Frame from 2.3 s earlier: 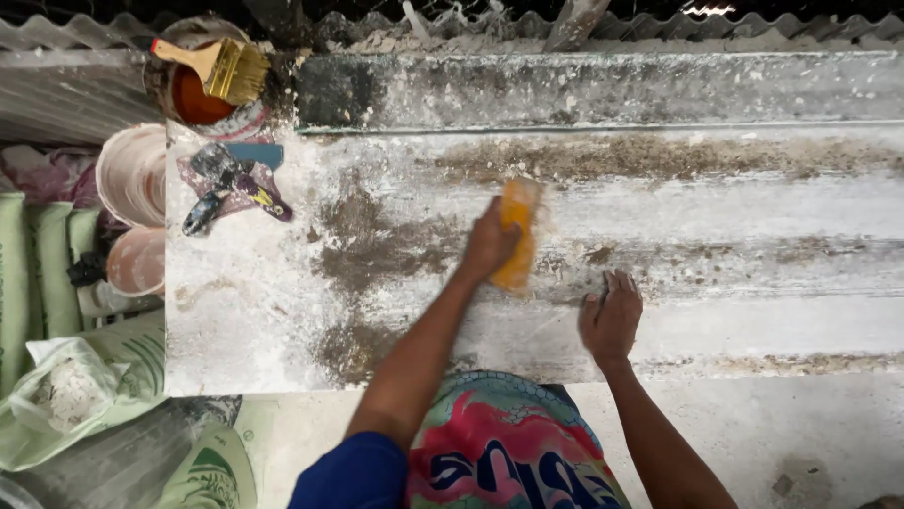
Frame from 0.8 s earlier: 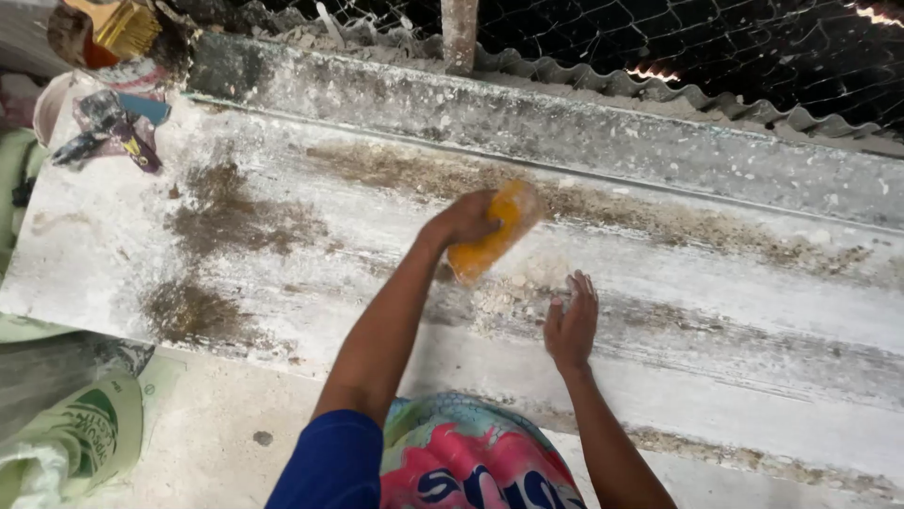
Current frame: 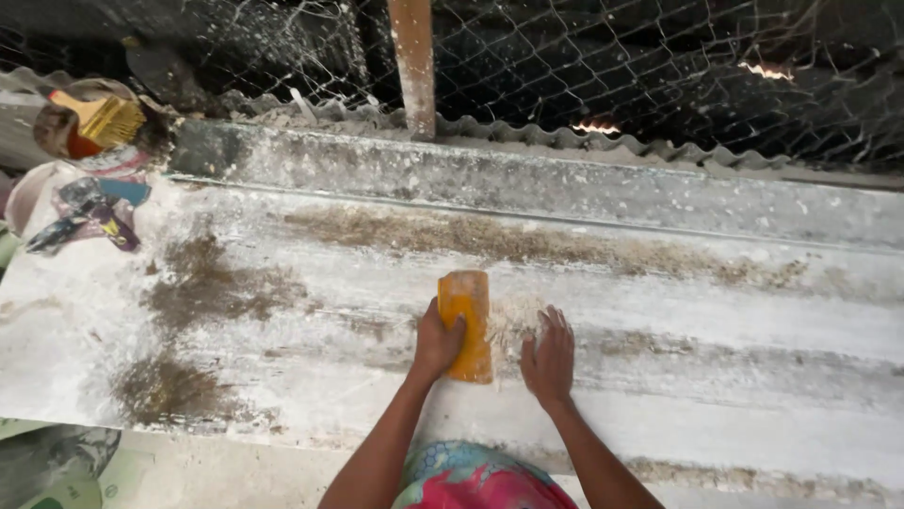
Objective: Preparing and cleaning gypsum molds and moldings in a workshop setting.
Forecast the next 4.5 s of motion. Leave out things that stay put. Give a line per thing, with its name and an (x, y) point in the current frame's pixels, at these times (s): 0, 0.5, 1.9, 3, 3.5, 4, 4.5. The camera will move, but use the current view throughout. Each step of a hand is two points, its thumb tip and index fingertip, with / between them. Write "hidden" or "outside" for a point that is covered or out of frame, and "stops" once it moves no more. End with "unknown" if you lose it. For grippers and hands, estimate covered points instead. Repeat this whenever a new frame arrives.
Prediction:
orange plastic scraper: (465, 327) (334, 340) (374, 426) (338, 425) (523, 417) outside outside
pile of gypsum scrapings: (514, 320) (619, 352) stops
left hand: (462, 316)/(453, 303) (331, 334)/(324, 328) (376, 419)/(362, 402) (317, 458)/(350, 446) (513, 439)/(527, 438) outside outside
right hand: (528, 339)/(538, 314) (531, 344)/(542, 323) (530, 350)/(538, 328) (539, 468)/(531, 456) (550, 499)/(545, 479) outside outside

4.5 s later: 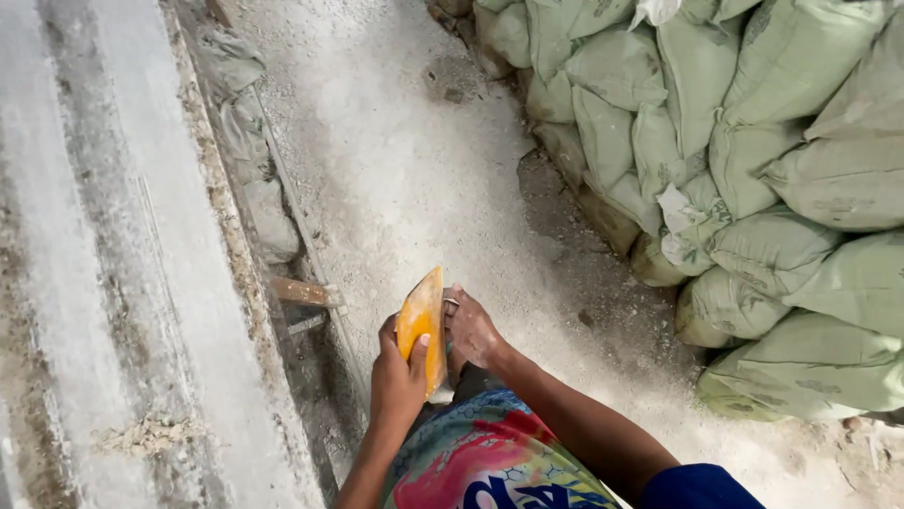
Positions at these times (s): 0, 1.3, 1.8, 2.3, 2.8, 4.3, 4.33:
orange plastic scraper: (421, 328) (339, 402) (308, 472) (325, 429) (331, 374) (335, 261) (337, 262)
left hand: (423, 342)/(398, 319) (345, 443)/(341, 399) (341, 475)/(339, 446) (355, 420)/(352, 408) (358, 360)/(363, 360) (360, 259)/(363, 259) (359, 255)/(363, 254)
right hand: (458, 286)/(426, 296) (429, 338)/(426, 349) (408, 385)/(401, 373) (407, 403)/(403, 391) (411, 399)/(406, 389) (394, 332)/(392, 311) (389, 328)/(391, 308)

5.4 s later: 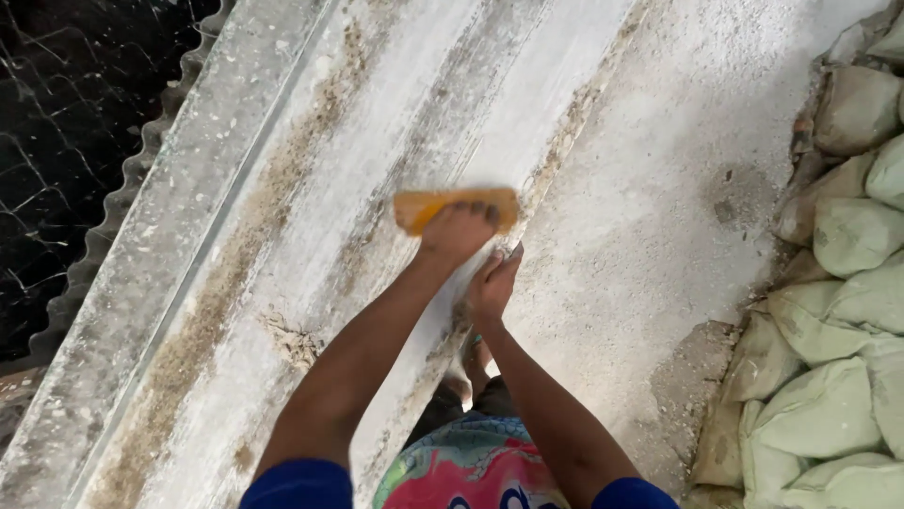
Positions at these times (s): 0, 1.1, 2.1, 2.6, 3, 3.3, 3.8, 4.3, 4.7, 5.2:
orange plastic scraper: (455, 209) (439, 358) (353, 397) (293, 358) (276, 351) (176, 487) (232, 325) (281, 298) (291, 390) (398, 268)
pile of gypsum scrapings: (294, 342) (294, 342) (294, 342) (325, 318) (296, 287) (328, 270) (328, 270) (347, 296) (359, 293) (372, 232)
left hand: (478, 224)/(483, 217) (461, 366)/(469, 347) (376, 422)/(389, 408) (311, 370)/(321, 370) (288, 371)/(298, 346) (178, 475)/(167, 468) (221, 315)/(201, 291) (247, 284)/(230, 276) (260, 384)/(248, 371) (370, 253)/(356, 250)
right hand: (499, 252)/(520, 242) (496, 250)/(521, 245) (446, 310)/(443, 285) (424, 313)/(425, 281) (421, 314)/(419, 283) (421, 312)/(418, 283) (424, 314)/(424, 283) (429, 357)/(418, 321) (495, 220)/(477, 185) (493, 208)/(477, 179)

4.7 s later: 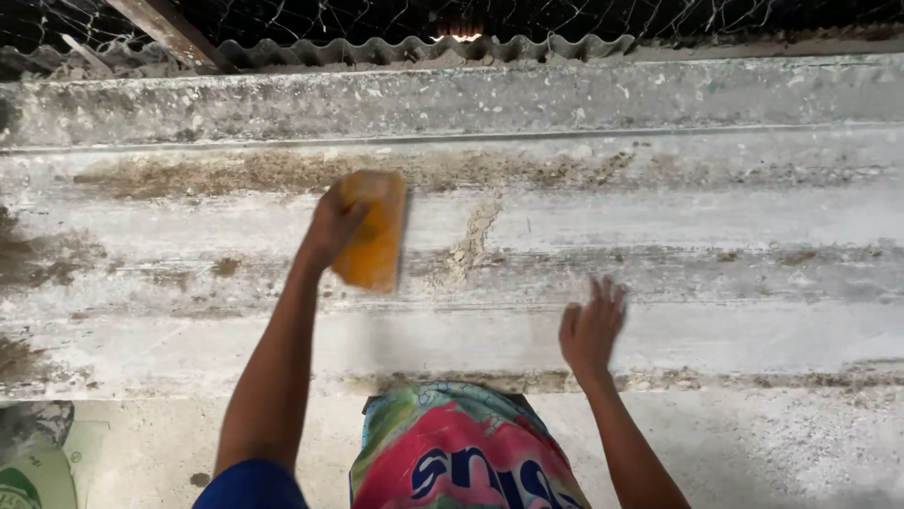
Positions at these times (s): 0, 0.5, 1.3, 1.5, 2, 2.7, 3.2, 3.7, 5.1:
orange plastic scraper: (370, 230) (500, 258) (559, 188) (579, 190) (473, 283) (557, 277) (500, 334) (612, 331) (611, 340)
pile of gypsum scrapings: (473, 240) (525, 226) (585, 240) (597, 232) (615, 234) stops
left hand: (367, 206)/(366, 190) (503, 232)/(493, 219) (572, 156)/(563, 142) (590, 163)/(587, 142) (469, 265)/(454, 238) (558, 291)/(587, 257) (496, 355)/(507, 360) (611, 351)/(615, 353) (606, 377)/(620, 361)
right hand: (573, 307)/(593, 279) (585, 300)/(596, 278) (586, 302)/(603, 276) (599, 302)/(611, 278) (615, 311)/(640, 288) (635, 303)/(647, 283) (656, 352)/(646, 341) (658, 383)/(638, 364) (679, 376)/(654, 356)

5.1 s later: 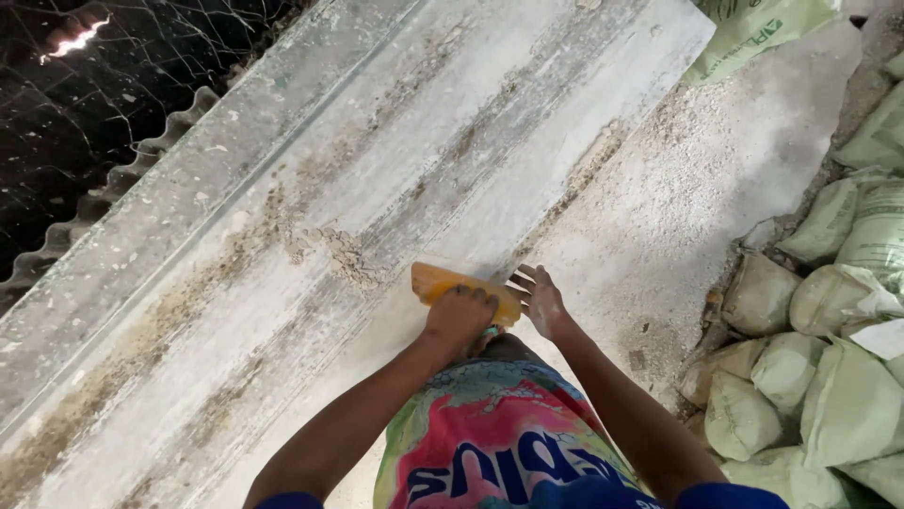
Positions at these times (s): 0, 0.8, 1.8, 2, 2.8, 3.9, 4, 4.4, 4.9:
orange plastic scraper: (466, 293) (484, 251) (410, 249) (265, 296) (270, 290) (425, 179) (441, 161) (411, 277) (500, 191)
pile of gypsum scrapings: (343, 256) (343, 256) (385, 214) (415, 208) (415, 208) (454, 172) (468, 153) (479, 144) (531, 147)
left hand: (488, 323)/(486, 302) (503, 259)/(506, 260) (419, 267)/(431, 250) (268, 291)/(232, 279) (258, 277)/(231, 272) (412, 163)/(390, 152) (429, 141)/(408, 127) (400, 268)/(374, 253) (497, 182)/(477, 160)
right hand: (542, 265)/(519, 264) (532, 275)/(516, 272) (506, 209)/(504, 187) (507, 211)/(508, 185) (502, 208)/(505, 181) (500, 202)/(516, 180) (502, 207)/(515, 183) (515, 206)/(520, 181) (619, 202)/(617, 182)

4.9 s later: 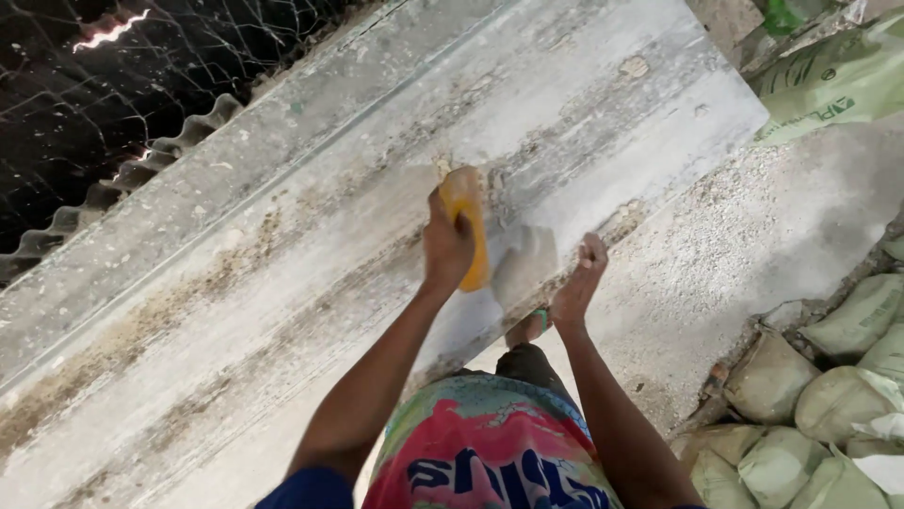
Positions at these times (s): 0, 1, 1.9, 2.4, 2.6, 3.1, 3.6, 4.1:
orange plastic scraper: (465, 228) (487, 340) (496, 349) (509, 339) (522, 318) (546, 268) (546, 263) (582, 238)
pile of gypsum scrapings: (492, 202) (587, 231) stops
left hand: (463, 218)/(448, 191) (497, 362)/(505, 351) (507, 363)/(515, 356) (521, 353)/(525, 344) (538, 332)/(542, 325) (559, 282)/(564, 282) (556, 280)/(562, 277) (596, 254)/(598, 253)
right hand: (587, 258)/(591, 235) (612, 277)/(587, 271) (612, 279)/(586, 271) (612, 279)/(583, 273) (612, 279)/(582, 271) (611, 299)/(579, 294) (595, 302)/(571, 298) (621, 280)/(606, 277)

